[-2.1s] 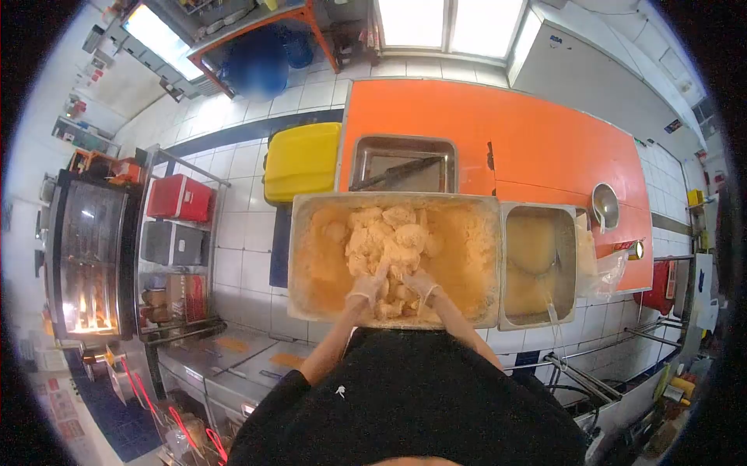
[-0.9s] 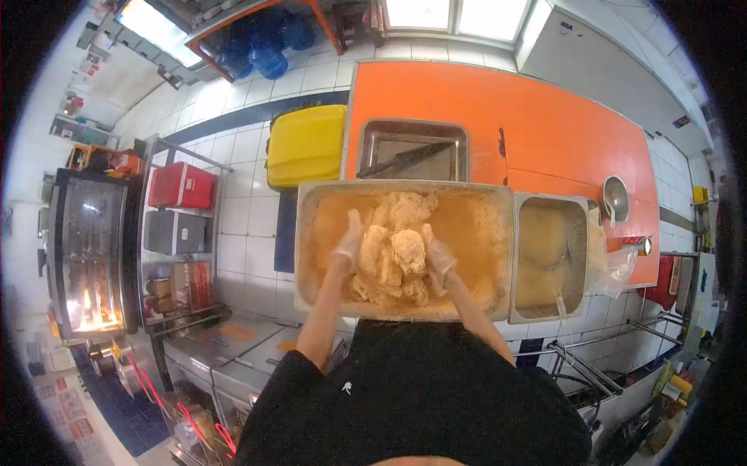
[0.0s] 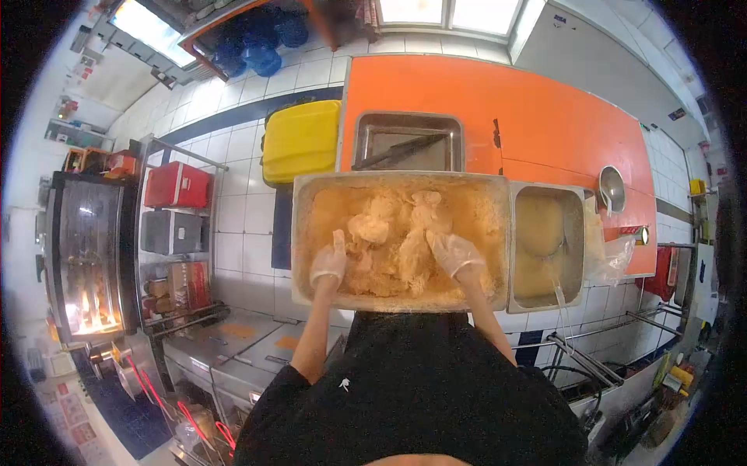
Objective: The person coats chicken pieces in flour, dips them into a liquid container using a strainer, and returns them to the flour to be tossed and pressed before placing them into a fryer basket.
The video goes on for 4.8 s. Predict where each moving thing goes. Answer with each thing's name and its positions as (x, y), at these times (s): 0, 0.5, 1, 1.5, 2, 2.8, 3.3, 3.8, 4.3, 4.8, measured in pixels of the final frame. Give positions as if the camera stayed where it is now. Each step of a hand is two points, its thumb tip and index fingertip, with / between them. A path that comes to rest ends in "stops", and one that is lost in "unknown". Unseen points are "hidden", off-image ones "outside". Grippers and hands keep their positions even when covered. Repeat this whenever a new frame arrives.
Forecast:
floured chicken piece: (371, 228) (383, 232) (375, 215) (407, 202) (389, 209) (373, 223) (357, 228) (367, 227) (348, 231) (339, 250)
floured chicken piece: (417, 250) (418, 239) (435, 238) (439, 237) (457, 261) (458, 254) (442, 244) (441, 235) (428, 207) (441, 218)
left hand: (343, 233)/(338, 247) (393, 237)/(382, 241) (382, 224)/(375, 205) (427, 214)/(402, 213) (411, 217)/(388, 214) (385, 236)/(382, 225) (371, 237)/(361, 228) (375, 235)/(362, 235) (352, 232)/(340, 238) (349, 249)/(334, 247)
right hand: (435, 245)/(439, 230) (414, 243)/(414, 241) (426, 232)/(442, 230) (434, 239)/(444, 239) (442, 264)/(456, 250) (455, 256)/(469, 252) (431, 253)/(450, 239) (436, 238)/(436, 223) (427, 220)/(426, 200) (438, 217)/(437, 210)

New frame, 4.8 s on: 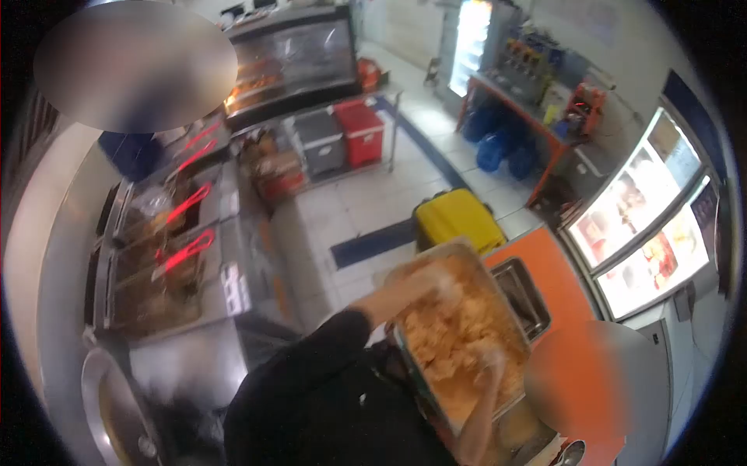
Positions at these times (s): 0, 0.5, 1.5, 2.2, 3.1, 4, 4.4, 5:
floured chicken piece: (447, 291) (462, 296) (287, 236) (109, 278) (174, 259) hidden hidden hidden
floured chicken piece: (482, 355) (502, 361) (386, 263) (122, 287) hidden hidden hidden hidden
pile of floured chicken pieces: (445, 336) (445, 336) (445, 336) (445, 336) (445, 336) (450, 331) (466, 329) (456, 330)
left hand: (451, 298)/(440, 288) (465, 305)/(468, 303) (320, 234)/(323, 217) (109, 286)/(105, 286) (314, 177)/(323, 166) (439, 311)/(430, 306) (455, 328)/(449, 324) (459, 307)/(454, 292)
right hand: (482, 353)/(486, 350) (497, 351)/(500, 355) (374, 278)/(379, 256) (128, 288)/(123, 290) (417, 242)/(427, 236) (466, 343)/(462, 349) (462, 341)/(464, 337) (478, 328)/(480, 340)

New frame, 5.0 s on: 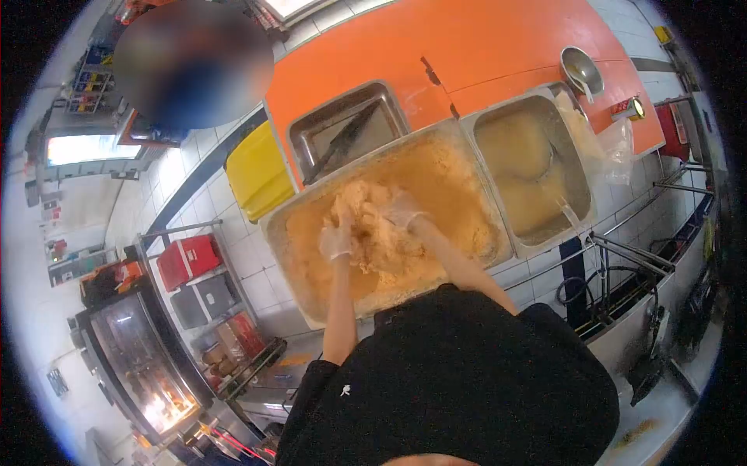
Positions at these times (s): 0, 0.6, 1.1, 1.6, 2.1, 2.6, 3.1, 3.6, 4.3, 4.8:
floured chicken piece: hidden hidden hidden (365, 260) (328, 253) (358, 241) (330, 253) (347, 260) (335, 255) (343, 250)
floured chicken piece: hidden hidden hidden (420, 233) (422, 217) (403, 232) (395, 224) (400, 230) (383, 206) (389, 207)
left hand: (346, 218)/(329, 216) (364, 239)/(353, 232) (352, 266)/(356, 248) (346, 256)/(347, 255) (342, 248)/(331, 240) (382, 236)/(363, 235) (340, 258)/(328, 245) (350, 267)/(338, 260) (347, 264)/(333, 248) (352, 247)/(335, 241)
right hand: (372, 204)/(391, 190) (386, 224)/(403, 213) (392, 242)/(408, 220) (408, 244)/(421, 233) (413, 231)/(422, 206) (406, 240)/(406, 232) (402, 225)/(407, 220) (400, 227)/(403, 221) (385, 218)/(389, 197) (389, 225)/(392, 205)

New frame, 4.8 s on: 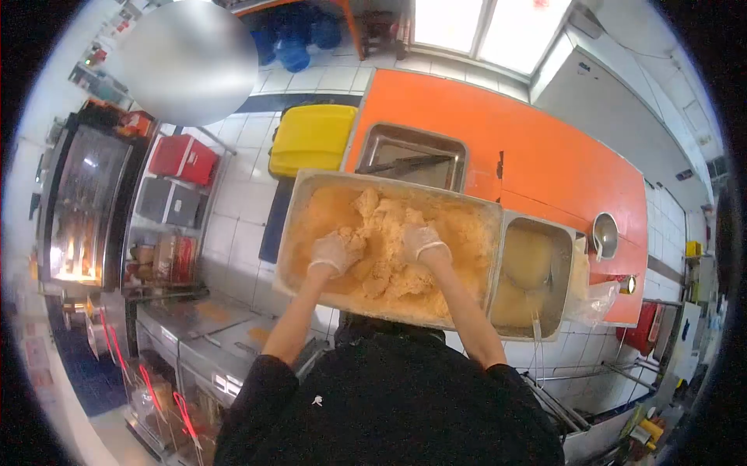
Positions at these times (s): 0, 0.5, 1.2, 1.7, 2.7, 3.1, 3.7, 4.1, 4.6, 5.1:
floured chicken piece: (350, 243) (344, 253) (338, 259) (350, 256) (374, 251) (370, 240) (362, 248) (339, 275) (265, 324) outside
floured chicken piece: (411, 236) (402, 249) (408, 246) (406, 246) (408, 245) (408, 240) (406, 253) (428, 232) (319, 264) (150, 432)
left hand: (359, 246)/(347, 233) (350, 259)/(343, 250) (349, 262)/(337, 249) (361, 259)/(344, 243) (380, 241)/(379, 234) (390, 231)/(386, 233) (376, 253)/(374, 248) (344, 266)/(339, 260) (282, 298)/(275, 289) (162, 459)/(155, 457)
right hand: (402, 249)/(414, 237) (397, 261)/(407, 244) (403, 259)/(411, 236) (405, 258)/(409, 243) (397, 240)/(397, 235) (412, 258)/(417, 243) (400, 256)/(399, 246) (423, 243)/(432, 227) (326, 286)/(317, 261) (148, 434)/(134, 426)

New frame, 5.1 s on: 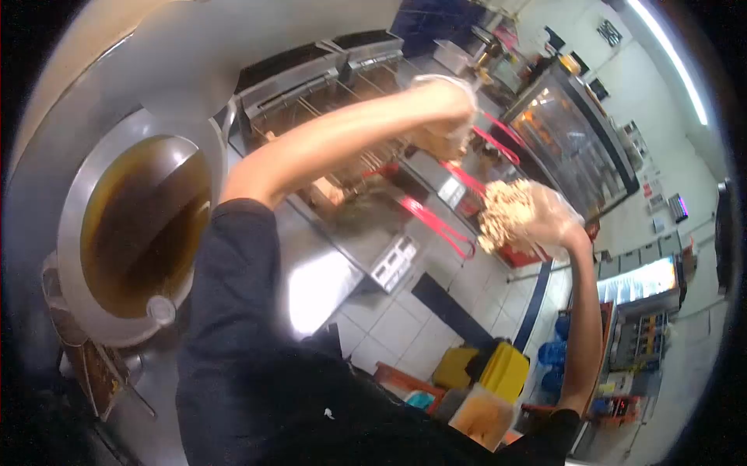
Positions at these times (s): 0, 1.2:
floured chicken piece: (441, 140) (558, 313)
left hand: (442, 149)/(441, 127) (563, 373)/(568, 368)
right hand: (514, 224)/(520, 193) (520, 427)/(524, 424)

